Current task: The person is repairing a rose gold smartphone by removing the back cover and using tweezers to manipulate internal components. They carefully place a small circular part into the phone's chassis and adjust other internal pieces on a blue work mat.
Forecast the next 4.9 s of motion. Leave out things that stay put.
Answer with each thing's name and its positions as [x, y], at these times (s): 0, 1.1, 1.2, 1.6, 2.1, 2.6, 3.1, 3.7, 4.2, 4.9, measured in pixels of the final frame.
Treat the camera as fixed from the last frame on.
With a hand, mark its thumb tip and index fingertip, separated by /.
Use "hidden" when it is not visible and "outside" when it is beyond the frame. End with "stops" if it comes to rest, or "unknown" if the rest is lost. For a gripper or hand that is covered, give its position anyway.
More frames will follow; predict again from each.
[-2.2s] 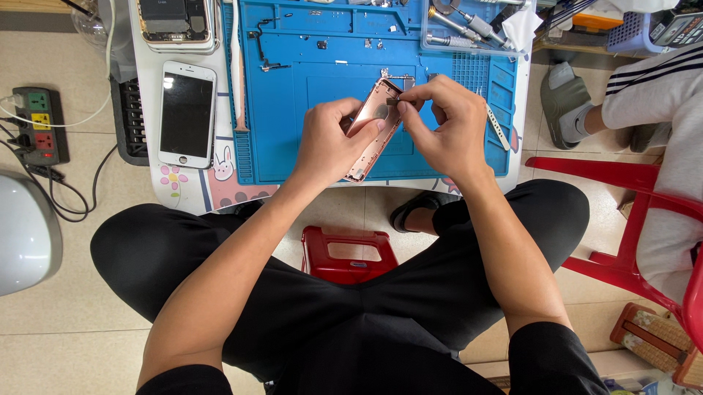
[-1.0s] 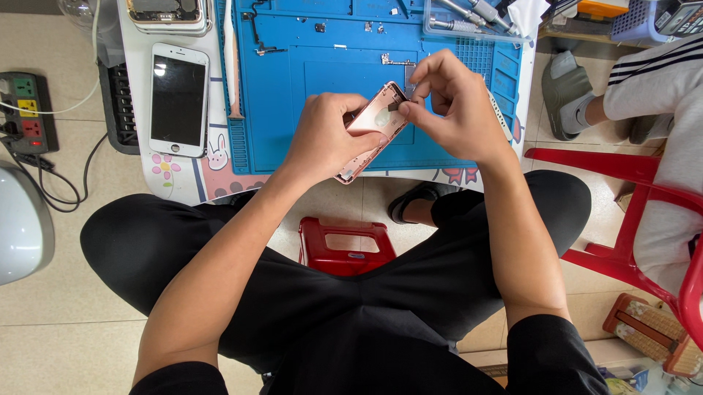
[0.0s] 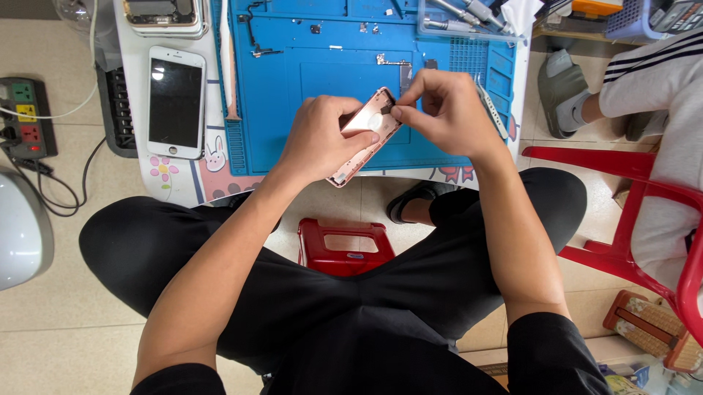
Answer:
rose gold phone back housing: [365, 136] [368, 118] [371, 121] [340, 80] [336, 87] stops
small dark razor blade piece: [387, 110] [421, 62] [431, 56] [420, 60] [387, 107] [385, 100] [374, 76] [368, 77] [364, 77] [360, 82]
left hand: [379, 134]/[361, 139] [375, 96]/[361, 119] [371, 104]/[376, 110] [332, 79]/[348, 70] [340, 81]/[347, 63] [351, 85]/[367, 64] [355, 89]/[371, 57] [357, 89]/[366, 57] [357, 87]/[366, 59] [351, 92]/[365, 59]
right hand: [392, 109]/[402, 113] [443, 65]/[426, 61] [450, 59]/[433, 50] [433, 60]/[432, 37] [396, 104]/[389, 94] [393, 99]/[392, 99] [384, 78]/[374, 75] [378, 68]/[372, 71] [374, 66]/[367, 71] [373, 67]/[364, 76]

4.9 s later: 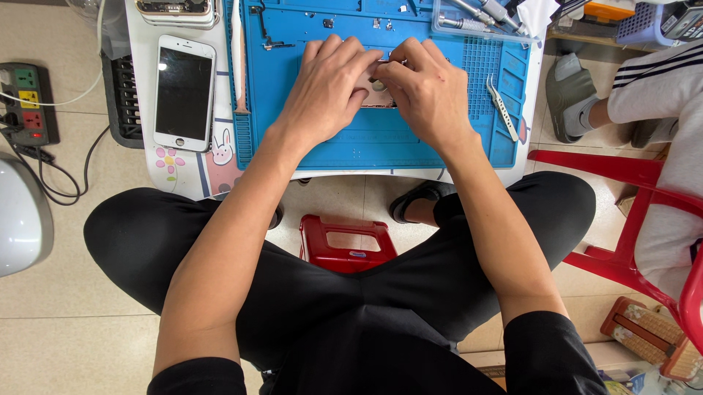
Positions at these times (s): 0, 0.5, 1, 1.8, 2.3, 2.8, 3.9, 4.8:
small dark razor blade piece: [373, 78] [375, 87] [397, 76] stops
left hand: [363, 88]/[379, 54] [360, 92]/[379, 52] [364, 94]/[381, 49] [365, 90]/[377, 77] [363, 93]/[374, 70] [365, 94]/[381, 62] stops
right hand: [388, 62]/[378, 72] [394, 68]/[386, 83] [408, 78]/[401, 78] [403, 82]/[402, 81] [405, 82]/[403, 81] [405, 83]/[401, 86] [402, 81]/[399, 83] [402, 79]/[397, 80]

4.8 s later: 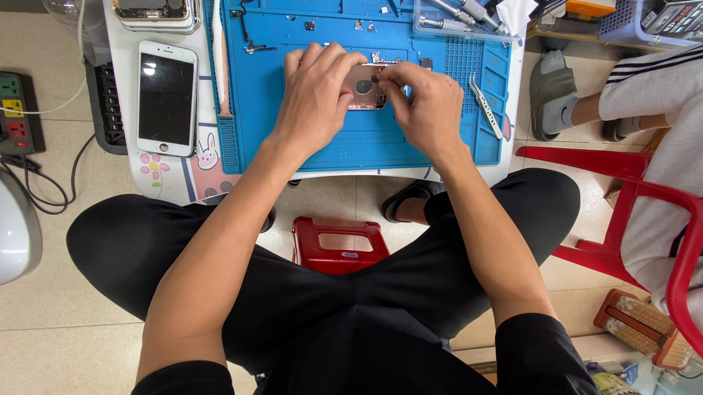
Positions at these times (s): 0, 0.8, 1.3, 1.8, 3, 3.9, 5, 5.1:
small dark razor blade piece: [375, 79] [375, 79] [375, 76] [416, 70] [455, 95] [424, 66] [376, 81] [377, 78]
left hand: [346, 92]/[363, 62] [346, 92]/[362, 62] [348, 93]/[364, 60] [350, 94]/[366, 80] [348, 97]/[361, 90] stops
right hand: [385, 80]/[380, 80] [385, 79]/[380, 82] [387, 76]/[382, 79] [428, 69]/[422, 71] [467, 97]/[459, 93] [433, 70]/[427, 67] [388, 79]/[384, 81] [387, 76]/[383, 79]

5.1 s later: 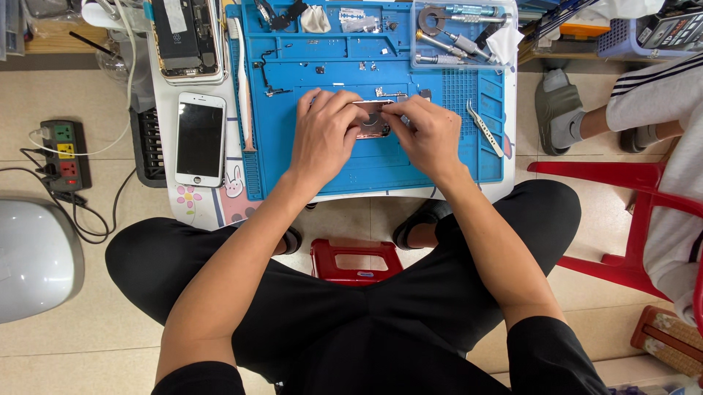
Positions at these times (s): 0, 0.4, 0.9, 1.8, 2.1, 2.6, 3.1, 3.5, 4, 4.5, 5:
small dark razor blade piece: [380, 111] [378, 111] [379, 112] [380, 110] [379, 110] [374, 110] [380, 107] [409, 98] [462, 31] [461, 57] [433, 114]
left hand: [356, 127]/[362, 122] [357, 128]/[362, 116] [357, 129]/[367, 100] [366, 128]/[366, 94] [367, 128]/[367, 95] [366, 127]/[367, 96] [365, 125]/[368, 95] [361, 123]/[367, 111] [365, 124]/[365, 120] [365, 126]/[365, 112] [367, 128]/[369, 116]
right hand: [389, 109]/[385, 111] [385, 106]/[386, 106] [387, 109]/[391, 113] [388, 110]/[386, 113] [388, 109]/[386, 111] [377, 100]/[379, 106] [387, 99]/[389, 103] [416, 99]/[412, 98] [474, 38]/[469, 34] [473, 52]/[466, 54] [440, 110]/[443, 109]

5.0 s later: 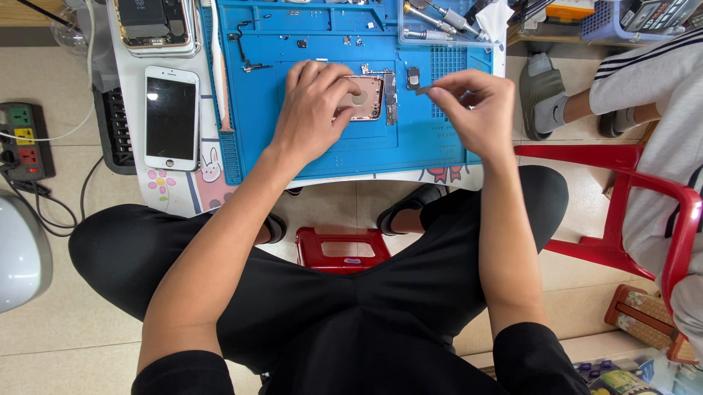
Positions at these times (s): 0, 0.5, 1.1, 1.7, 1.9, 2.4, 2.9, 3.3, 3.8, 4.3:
small dark razor blade piece: [422, 91] [372, 91] [367, 96] stops
left hand: [353, 108]/[355, 94] [351, 111]/[353, 94] [351, 112]/[352, 93] [354, 111]/[350, 97] [355, 111]/[350, 98] [361, 120]/[351, 98] stops
right hand: [430, 87]/[432, 86] [374, 91]/[377, 87] [376, 91]/[377, 93] [371, 91]/[374, 95] [371, 91]/[373, 95] [374, 94]/[376, 96] [374, 98]/[378, 103] [375, 97]/[378, 104] [373, 101]/[375, 104] [374, 98]/[375, 98]

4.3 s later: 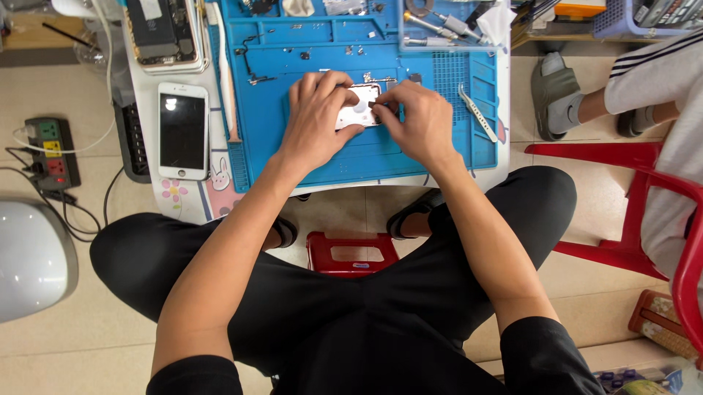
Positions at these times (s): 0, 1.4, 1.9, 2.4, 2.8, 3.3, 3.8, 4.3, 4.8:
rose gold phone back housing: [336, 109] [344, 111] [339, 112] [338, 110] [351, 125] [357, 140] [356, 141] [354, 139] [351, 145]
small dark razor blade piece: [371, 104] [373, 106] [368, 101] [388, 101] [406, 102] [405, 110] hidden hidden hidden
left hand: [363, 130]/[352, 106] [366, 132]/[364, 86] [366, 130]/[364, 84] [359, 109]/[357, 85] [339, 98]/[353, 80] [346, 121]/[359, 105] [342, 123]/[360, 105] [347, 127]/[359, 99] [337, 135]/[358, 113]
right hand: [378, 106]/[379, 106] [381, 106]/[378, 104] [373, 96]/[370, 98] [416, 77]/[417, 65] [423, 92]/[412, 96] [415, 107]/[404, 105] [405, 110]/[397, 101] [394, 108]/[391, 99] [391, 113]/[384, 105]

